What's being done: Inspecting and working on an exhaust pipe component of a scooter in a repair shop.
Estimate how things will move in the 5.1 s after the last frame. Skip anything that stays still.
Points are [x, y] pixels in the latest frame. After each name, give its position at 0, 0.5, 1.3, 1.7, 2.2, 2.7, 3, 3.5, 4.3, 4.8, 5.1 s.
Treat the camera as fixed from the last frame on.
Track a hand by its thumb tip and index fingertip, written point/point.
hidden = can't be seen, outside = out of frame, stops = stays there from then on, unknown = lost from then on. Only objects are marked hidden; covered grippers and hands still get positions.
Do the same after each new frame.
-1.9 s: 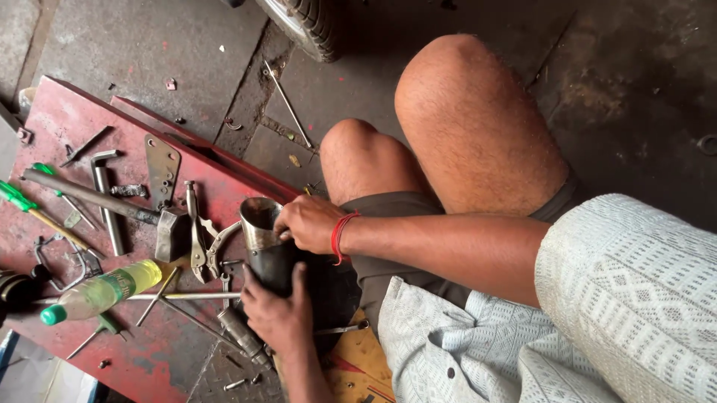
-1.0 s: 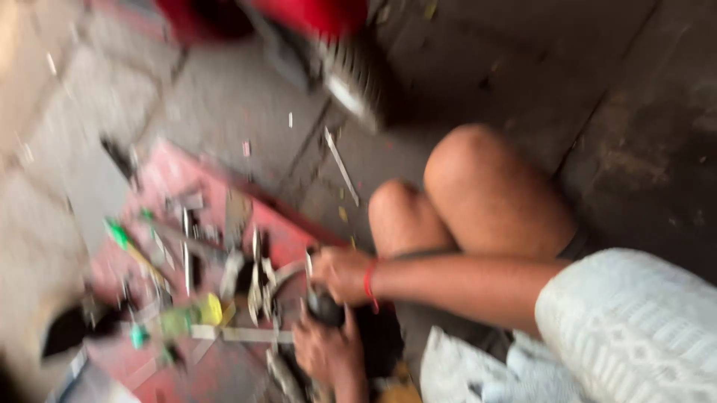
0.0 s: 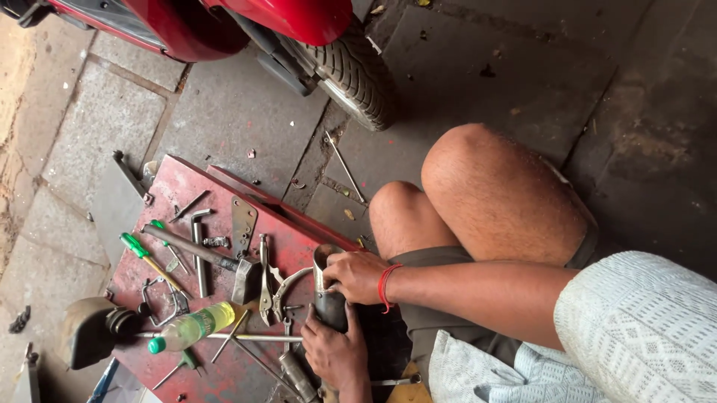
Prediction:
left hand: [349, 303]/[309, 307] [337, 300]/[309, 301] [351, 302]/[317, 300] stops

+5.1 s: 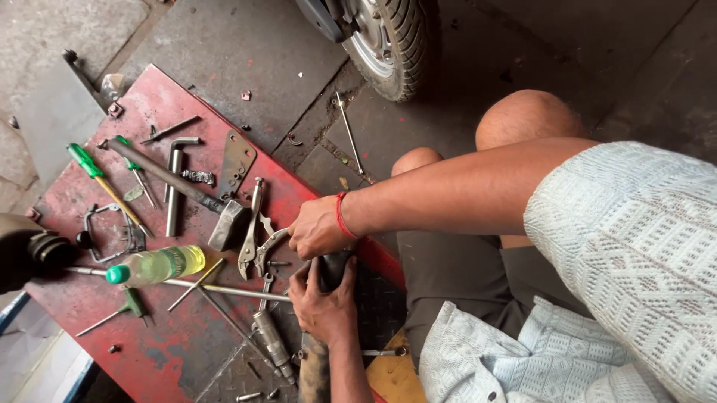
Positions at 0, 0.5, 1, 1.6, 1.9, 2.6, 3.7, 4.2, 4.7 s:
black exhaust pipe with shiny metal end: [332, 270] [330, 270] [329, 266] [328, 265] [332, 266] [332, 266] hidden hidden [326, 309]

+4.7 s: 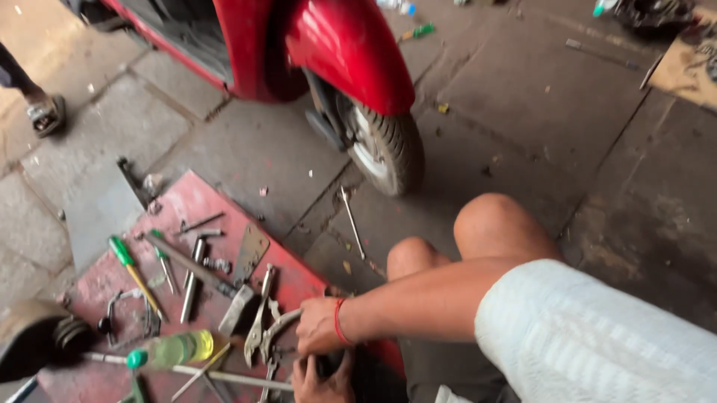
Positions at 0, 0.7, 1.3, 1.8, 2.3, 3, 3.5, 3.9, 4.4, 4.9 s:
black exhaust pipe with shiny metal end: [328, 364] [331, 361] [327, 336] [328, 335] [328, 334] [330, 334] [329, 338] [328, 330] [329, 322] [329, 318]
left hand: [351, 359]/[336, 349] [346, 357]/[324, 341] [346, 329]/[313, 326] [346, 327]/[314, 324] [347, 326]/[314, 324] [348, 323]/[317, 325] [349, 322]/[319, 328] [346, 334]/[318, 325] [345, 315]/[312, 314] [346, 313]/[314, 310]
right hand: [321, 351]/[322, 349] [327, 350]/[323, 341] [320, 310]/[321, 309] [317, 314]/[317, 314] [319, 314]/[316, 315] [322, 317]/[318, 316] [321, 324]/[322, 318] [314, 317]/[314, 314] [321, 296]/[317, 297] [317, 299]/[315, 300]

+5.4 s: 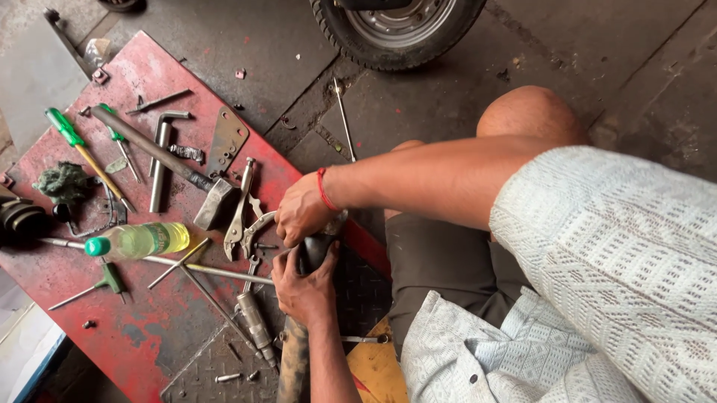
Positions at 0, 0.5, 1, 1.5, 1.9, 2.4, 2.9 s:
left hand: [336, 244]/[299, 245] [336, 245]/[299, 244] [336, 244]/[299, 244] [336, 249]/[299, 244] [326, 255]/[297, 243] [333, 260]/[291, 244] [340, 273]/[290, 237]
right hand: [306, 233]/[300, 237] [302, 235]/[297, 235] [302, 240]/[303, 234] [307, 236]/[308, 230] [303, 237]/[305, 232] [316, 225]/[320, 222] [368, 223]/[362, 216]

